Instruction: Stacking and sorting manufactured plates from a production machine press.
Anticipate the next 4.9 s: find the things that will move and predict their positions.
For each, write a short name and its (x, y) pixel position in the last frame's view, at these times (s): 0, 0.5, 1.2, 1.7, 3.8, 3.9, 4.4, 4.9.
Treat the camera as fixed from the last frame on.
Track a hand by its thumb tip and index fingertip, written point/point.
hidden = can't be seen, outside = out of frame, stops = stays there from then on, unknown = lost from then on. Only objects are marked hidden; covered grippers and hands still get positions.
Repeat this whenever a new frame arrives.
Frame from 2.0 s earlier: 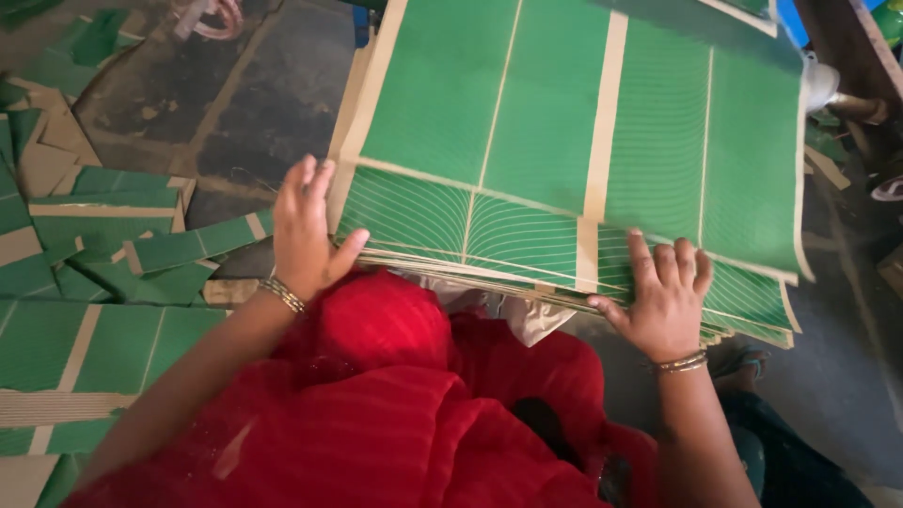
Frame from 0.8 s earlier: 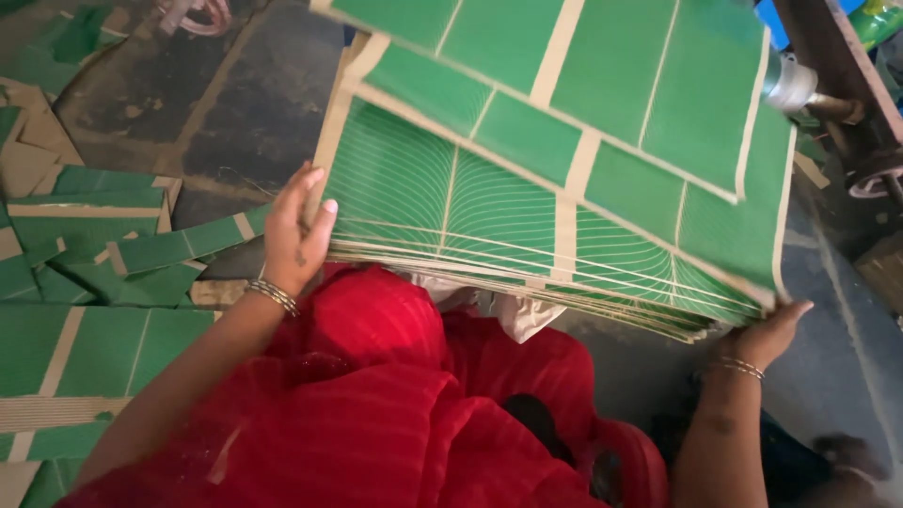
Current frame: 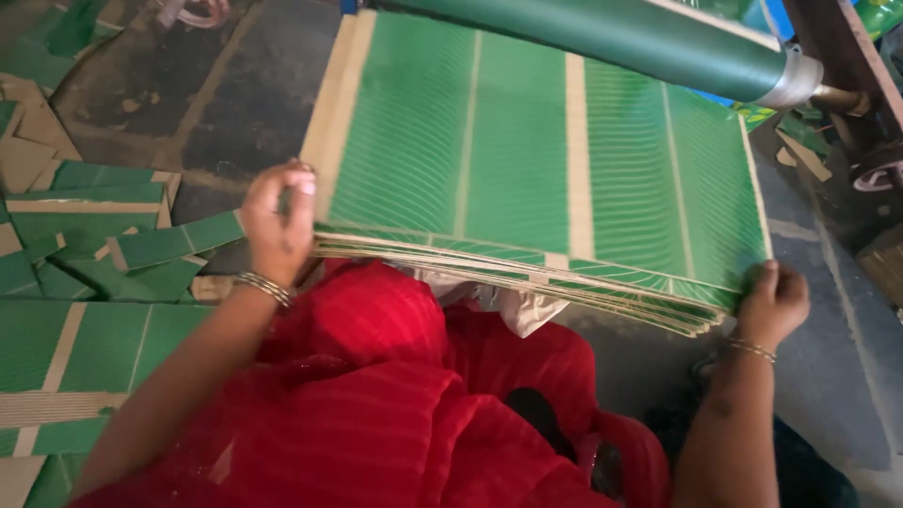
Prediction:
stack of green paper sheets: (536, 169) (535, 166) (527, 173) (550, 220) (815, 395) (876, 426) (666, 391) (618, 352)
stack of green paper sheets: hidden hidden hidden hidden (488, 71) (488, 71) (488, 71) (554, 182)
left hand: (307, 182)/(307, 174) (322, 183)/(311, 158) (301, 186)/(285, 129) (311, 186)/(283, 147) unknown
right hand: (768, 266)/(767, 269) (762, 274)/(753, 276) (772, 278)/(768, 264) (824, 285)/(777, 273) (801, 507)/(750, 469) outside/(743, 503) outside (681, 457)/(660, 442)

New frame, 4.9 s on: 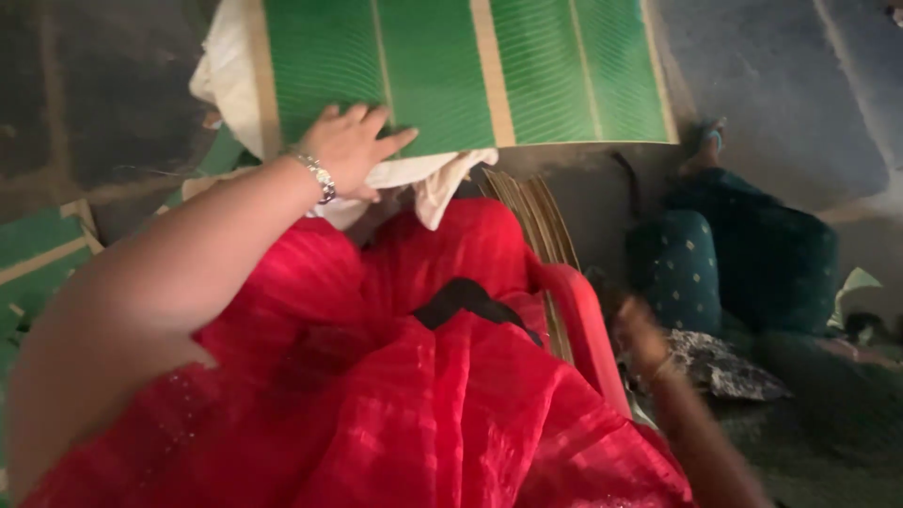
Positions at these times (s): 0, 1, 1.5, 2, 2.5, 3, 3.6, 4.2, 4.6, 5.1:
stack of green paper sheets: (459, 63) (459, 130) (449, 83) (444, 102) (444, 102) (438, 172) (317, 57) (317, 57) (373, 84) (376, 149)
green leaf-print sheet: hidden hidden hidden outside (463, 21) (411, 20) hidden hidden hidden hidden
left hand: (379, 204)/(414, 129) (230, 165)/(204, 143) (233, 156)/(209, 138) outside (175, 47)/(166, 33) (139, 183)/(149, 167) (156, 117)/(120, 101) (126, 45)/(146, 49) (228, 195)/(201, 191) (219, 201)/(202, 195)
right hand: (658, 304)/(640, 296) (708, 154)/(683, 148) (699, 124)/(690, 119) outside (770, 13)/(763, 2) (737, 143)/(693, 156) (710, 86)/(695, 99) (734, 39)/(727, 48) (659, 141)/(653, 152) (683, 144)/(663, 146)

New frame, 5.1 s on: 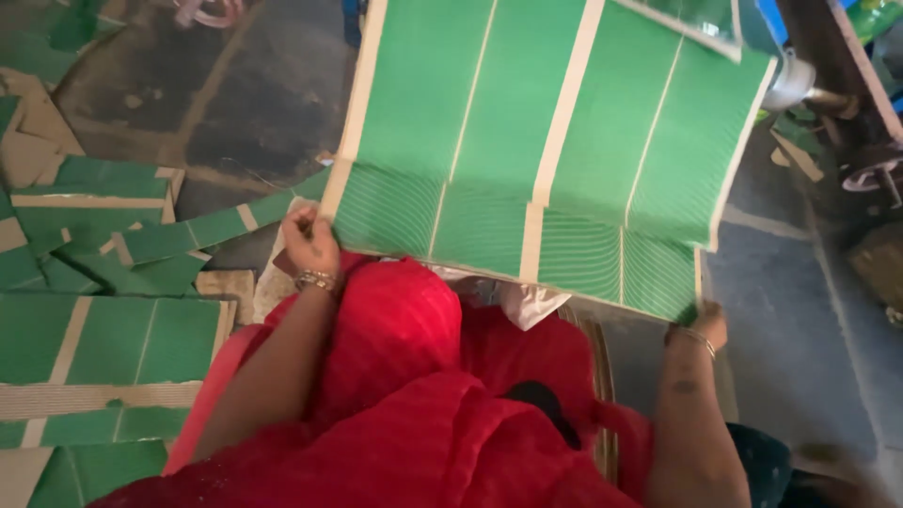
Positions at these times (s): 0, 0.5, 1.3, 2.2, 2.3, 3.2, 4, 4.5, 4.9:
stack of green paper sheets: (522, 226) (536, 185) (525, 183) (538, 169) (537, 172) (562, 178) (543, 214) (546, 178) (555, 222)
left hand: (319, 218)/(308, 208) (324, 211)/(319, 191) (326, 212)/(331, 196) (337, 205)/(325, 178) (337, 208)/(331, 185) (348, 216)/(336, 185) (332, 211)/(311, 184) (327, 213)/(326, 187) (324, 211)/(312, 194)
right hand: (722, 302)/(702, 299) (707, 297)/(708, 295) (709, 288)/(712, 287) (723, 283)/(719, 286) (713, 287)/(713, 288) (743, 295)/(736, 283) (728, 288)/(718, 279) (717, 288)/(722, 286) (710, 284)/(711, 285)

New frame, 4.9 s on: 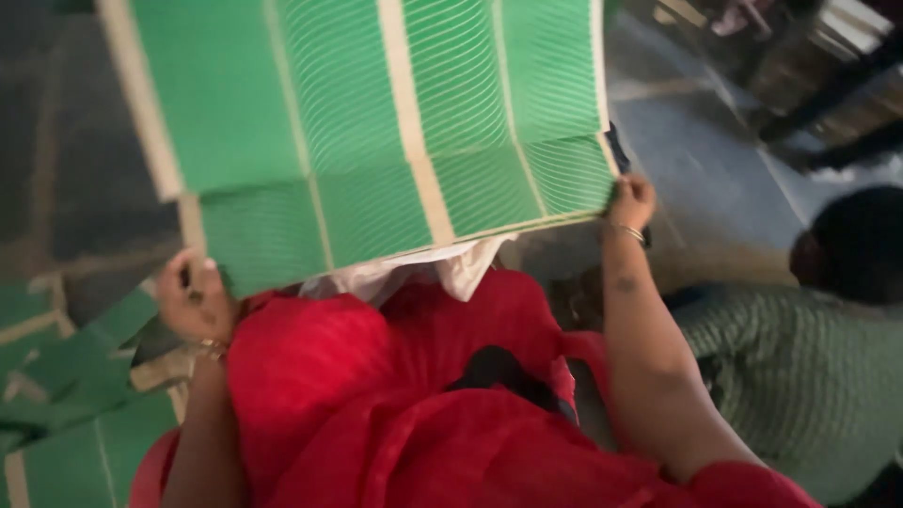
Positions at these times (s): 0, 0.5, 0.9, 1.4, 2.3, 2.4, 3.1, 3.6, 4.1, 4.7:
stack of green paper sheets: (409, 198) (395, 150) (406, 146) (420, 211) (399, 144) (406, 145) (404, 163) (404, 147) (407, 174) (398, 147)
left hand: (204, 265)/(183, 254) (192, 267)/(176, 247) (204, 260)/(188, 243) (205, 269)/(155, 239) (194, 261)/(185, 238) (207, 254)/(206, 239) (198, 258)/(186, 235) (181, 271)/(158, 240) (183, 267)/(177, 246) (195, 258)/(184, 234)
right hand: (624, 177)/(625, 178) (622, 178)/(620, 176) (623, 181)/(620, 179) (661, 175)/(632, 173) (637, 173)/(626, 166) (627, 175)/(619, 169) (631, 174)/(619, 171) (645, 171)/(641, 164) (623, 171)/(622, 170) (627, 179)/(625, 173)

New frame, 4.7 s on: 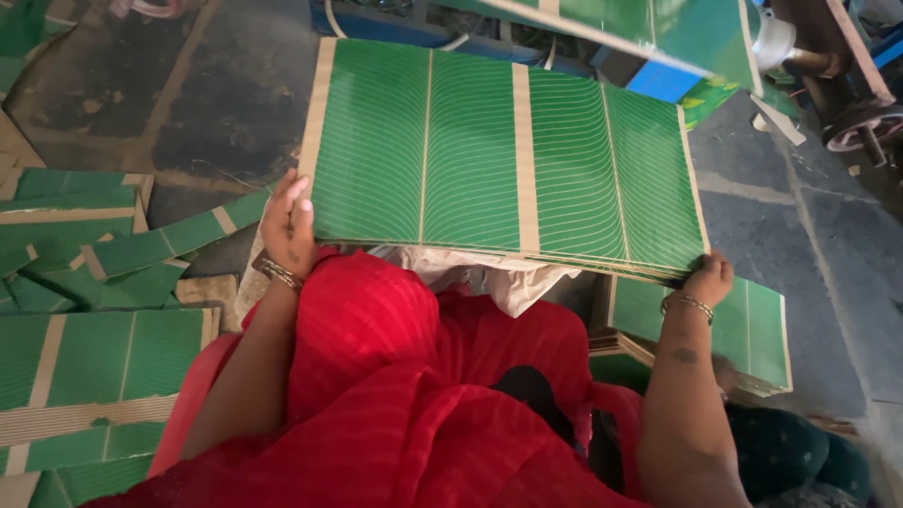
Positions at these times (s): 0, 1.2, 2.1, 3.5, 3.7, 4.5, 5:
stack of green paper sheets: (508, 158) (509, 161) (521, 162) (505, 189) (509, 208) (529, 167) (531, 162)
left hand: (306, 200)/(304, 176) (297, 200)/(293, 176) (307, 174)/(284, 150) unknown

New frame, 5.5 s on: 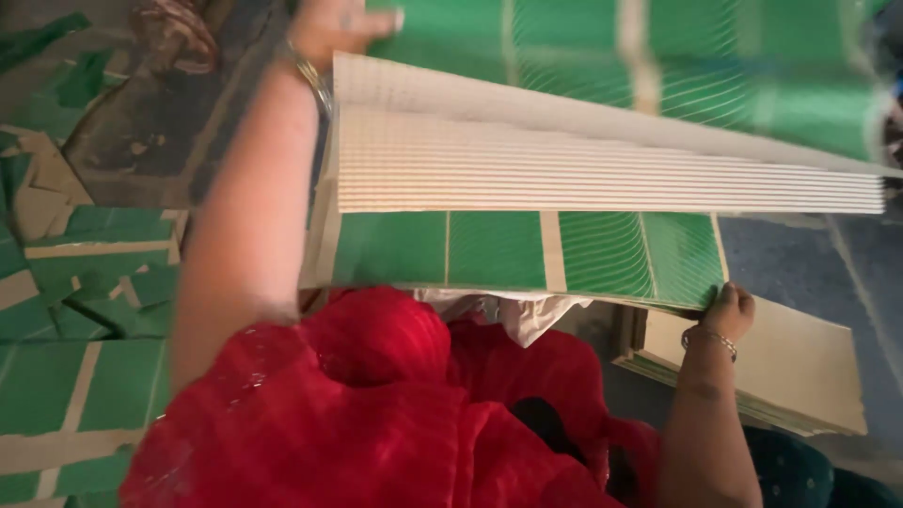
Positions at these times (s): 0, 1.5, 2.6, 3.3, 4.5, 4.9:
stack of green paper sheets: (529, 247) (534, 200) (522, 187) (526, 219) (505, 227) (518, 182)
left hand: (396, 35)/outside (440, 274)/(451, 199) (315, 225)/(301, 201) (318, 222)/(312, 214) (305, 225)/(282, 193) (320, 225)/(318, 204)
right hand: (731, 284)/(729, 284) (740, 269)/(750, 273) (741, 284)/(734, 276) (743, 278)/(740, 281) (561, 268)/(590, 222) (551, 271)/(573, 228)

